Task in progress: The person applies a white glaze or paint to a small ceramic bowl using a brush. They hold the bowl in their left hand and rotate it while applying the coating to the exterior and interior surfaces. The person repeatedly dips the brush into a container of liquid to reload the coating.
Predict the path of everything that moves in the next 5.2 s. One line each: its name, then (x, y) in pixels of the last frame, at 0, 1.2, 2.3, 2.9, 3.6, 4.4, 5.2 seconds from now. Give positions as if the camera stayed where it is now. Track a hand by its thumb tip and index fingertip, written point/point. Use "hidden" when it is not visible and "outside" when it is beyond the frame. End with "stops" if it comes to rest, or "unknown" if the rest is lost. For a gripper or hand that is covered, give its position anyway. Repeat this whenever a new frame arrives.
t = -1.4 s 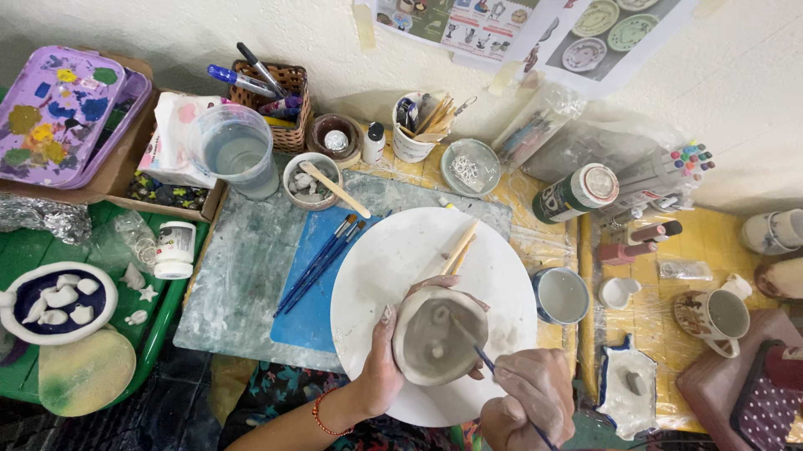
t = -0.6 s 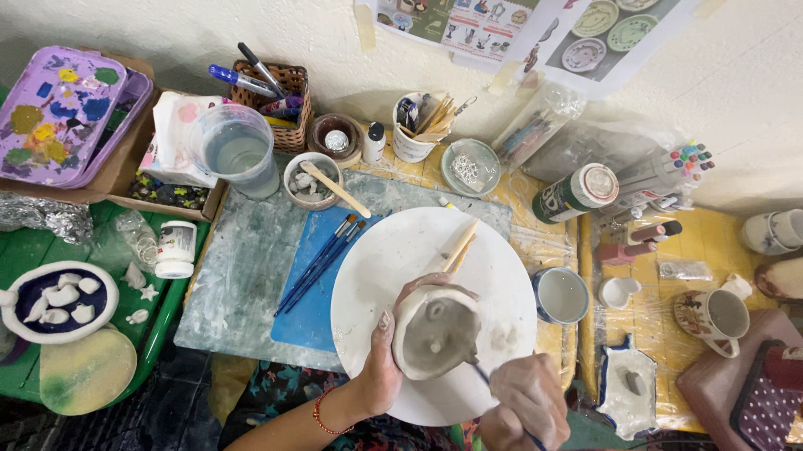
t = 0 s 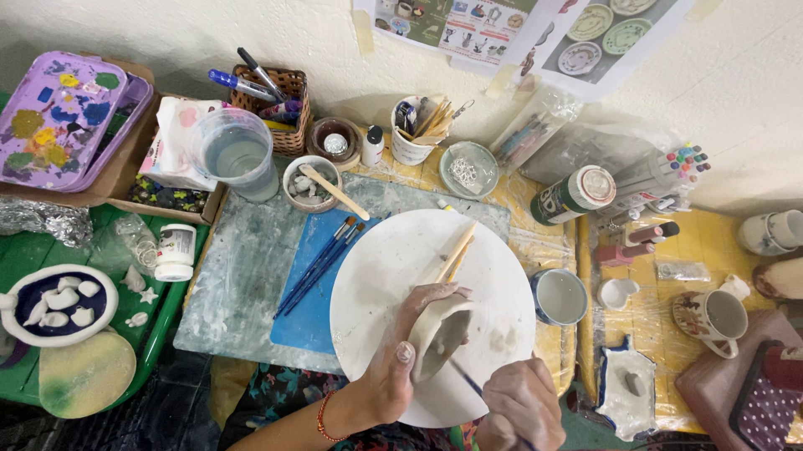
small gray clay bowl: (439, 338) (432, 329) (410, 332) (412, 347) (416, 400) (393, 432) (365, 405)
long blue-handled paintbrush: (492, 403) (550, 415) (485, 412) (491, 420) outside outside outside
left hand: (405, 340)/(449, 286) (379, 283)/(453, 271) (356, 368)/(415, 290) (359, 370)/(419, 291) (363, 395)/(435, 322) (335, 382)/(417, 358) (298, 378)/(385, 332)
right hand: (492, 417)/(490, 394) (567, 421)/(535, 385) (485, 413)/(483, 395) (483, 414)/(487, 400) outside/(496, 447) outside outside/(647, 441)

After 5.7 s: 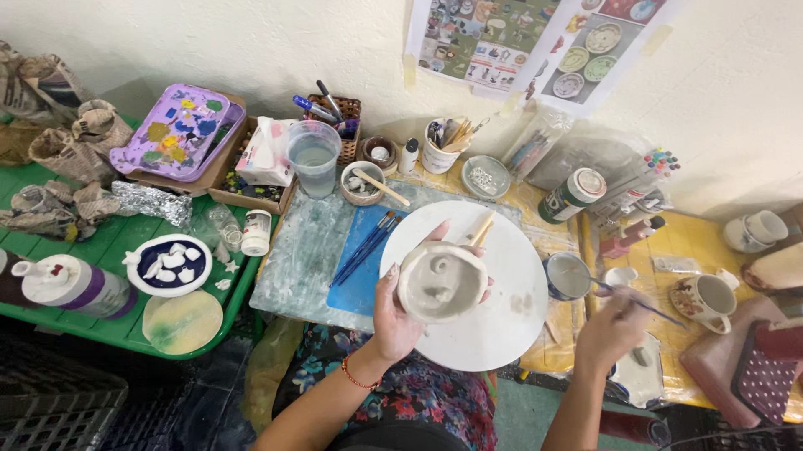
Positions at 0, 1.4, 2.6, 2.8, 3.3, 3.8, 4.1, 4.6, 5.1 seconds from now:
small gray clay bowl: (442, 282) (455, 311) (463, 318) (461, 316) (463, 316) (463, 316) (462, 313) (455, 305) (446, 299)
long blue-handled paintbrush: (631, 299) (588, 376) (583, 370) (580, 377) (558, 378) (566, 374) (579, 366) (638, 366) (620, 279)
left hand: (395, 261)/(448, 226) (406, 284)/(467, 251) (418, 304)/(471, 265) (417, 301)/(469, 263) (420, 298)/(470, 261) (421, 301)/(472, 264) (419, 295)/(472, 262) (410, 282)/(467, 252) (395, 272)/(459, 247)
right hand: (622, 293)/(620, 293) (578, 373)/(565, 345) (540, 340)/(547, 336) (538, 342)/(546, 336) (535, 349)/(536, 338) (538, 345)/(543, 337) (546, 340)/(555, 333) (643, 358)/(644, 348) (609, 273)/(614, 276)

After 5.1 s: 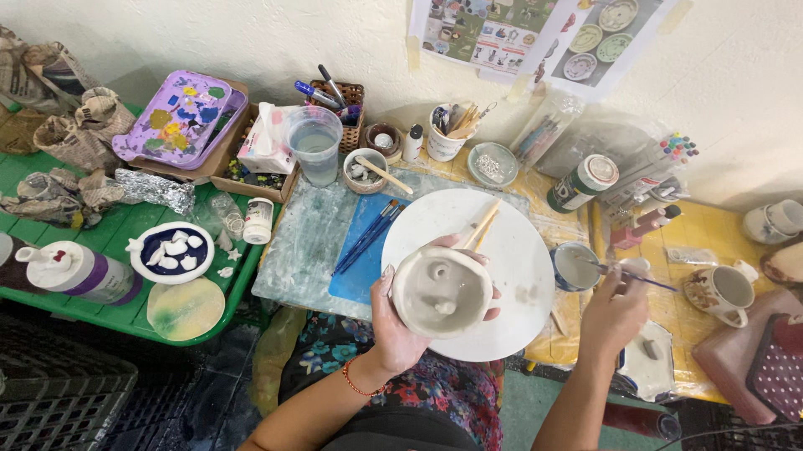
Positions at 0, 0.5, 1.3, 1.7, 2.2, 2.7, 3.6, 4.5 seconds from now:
small gray clay bowl: (442, 292) (443, 294) (447, 303) (447, 306) (448, 312) (448, 314) (429, 307) (415, 292)
long blue-handled paintbrush: (626, 273) (668, 352) (598, 379) (564, 390) (530, 387) (519, 387) (501, 395) (507, 399)
left hand: (389, 263)/(456, 238) (392, 270)/(457, 243) (397, 286)/(454, 251) (401, 295)/(453, 256) (408, 313)/(451, 262) (412, 324)/(453, 266) (382, 323)/(421, 262) (355, 283)/(408, 239)
right hand: (615, 268)/(620, 270) (640, 329)/(640, 331) (593, 373)/(603, 354) (562, 367)/(541, 353) (515, 357)/(519, 361) (498, 354)/(507, 354) (494, 372)/(487, 387) (503, 375)/(490, 363)

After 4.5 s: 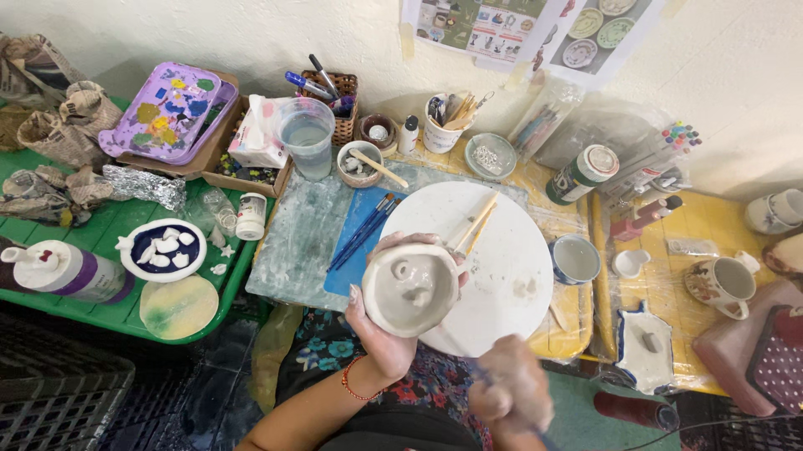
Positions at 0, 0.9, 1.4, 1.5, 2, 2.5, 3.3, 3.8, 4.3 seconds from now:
small gray clay bowl: (410, 289) (425, 296) (442, 297) (441, 294) (443, 300) (450, 306) (439, 305) stops
long blue-handled paintbrush: (504, 397) (547, 362) (609, 368) (594, 347) (616, 358) (616, 346) (560, 382) (575, 405) (602, 404)
left hand: (349, 281)/(403, 235) (368, 285)/(424, 247) (394, 272)/(453, 248) (391, 265)/(452, 244) (396, 261)/(460, 248) (404, 264)/(468, 256) (388, 266)/(458, 258) stops
right hand: (500, 374)/(488, 360) (534, 358)/(522, 344) (587, 350)/(593, 328) (568, 333)/(557, 329) (601, 347)/(603, 330) (576, 330)/(573, 322) (548, 367)/(541, 342) (590, 391)/(558, 368) (614, 408)/(573, 386)

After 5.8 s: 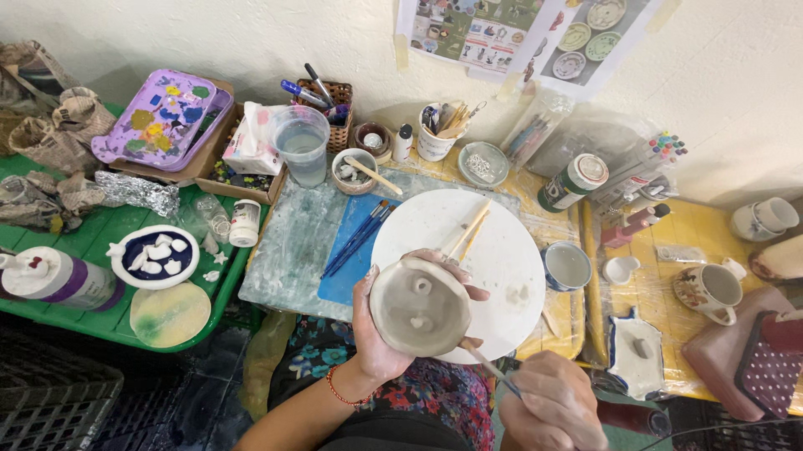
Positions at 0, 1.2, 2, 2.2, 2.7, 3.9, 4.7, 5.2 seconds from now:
long blue-handled paintbrush: (527, 401) (529, 386) (511, 393) (523, 378) (536, 403) (544, 389) (601, 378) (552, 381)
left hand: (367, 266)/(442, 264) (366, 275)/(438, 263) (362, 280)/(431, 260) (361, 278)/(430, 260) (362, 268)/(433, 257) (371, 264)/(438, 259) (377, 271)/(448, 266) (364, 298)/(432, 272)
right hand: (543, 393)/(527, 377) (520, 374)/(515, 371) (500, 367)/(508, 375) (506, 375)/(513, 379) (521, 395)/(524, 378) (522, 373)/(526, 368) (582, 367)/(584, 349) (560, 371)/(557, 354)

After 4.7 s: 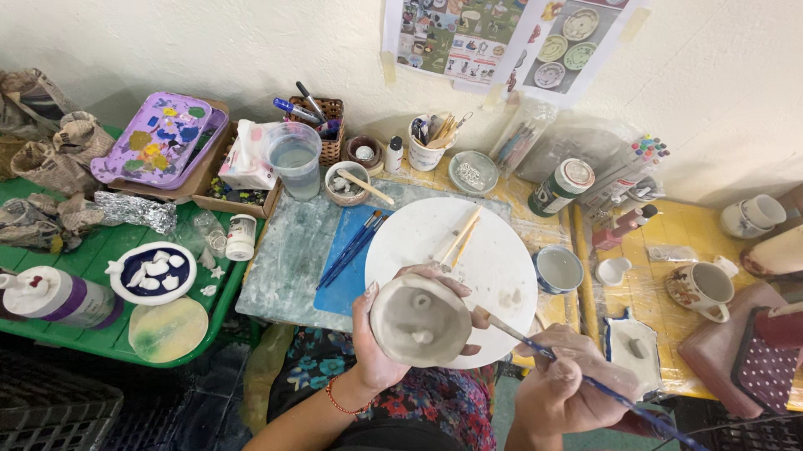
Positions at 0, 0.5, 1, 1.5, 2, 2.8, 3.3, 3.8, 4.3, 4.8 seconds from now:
small gray clay bowl: (420, 321) (418, 326) (399, 331) (399, 326) (394, 319) (419, 317) (428, 328) (429, 328) (428, 321) (424, 313)
long blue-handled paintbrush: (590, 381) (541, 386) (556, 375) (507, 373) (535, 365) (631, 288) (553, 337) (552, 341) (556, 332) (508, 351)
left hand: (368, 281)/(438, 274) (356, 308)/(422, 281) (334, 321)/(396, 287) (332, 319)/(395, 282) (333, 309)/(394, 272) (368, 296)/(431, 263) (381, 316)/(439, 278) (381, 314)/(443, 281) (377, 303)/(440, 272) (375, 296)/(428, 265)
right hand: (569, 370)/(574, 353) (548, 375)/(547, 359) (535, 361)/(540, 353) (501, 359)/(497, 346) (525, 350)/(535, 344) (607, 275)/(603, 280) (519, 321)/(515, 314) (519, 320)/(504, 317) (516, 312)/(514, 311) (488, 339)/(489, 331)

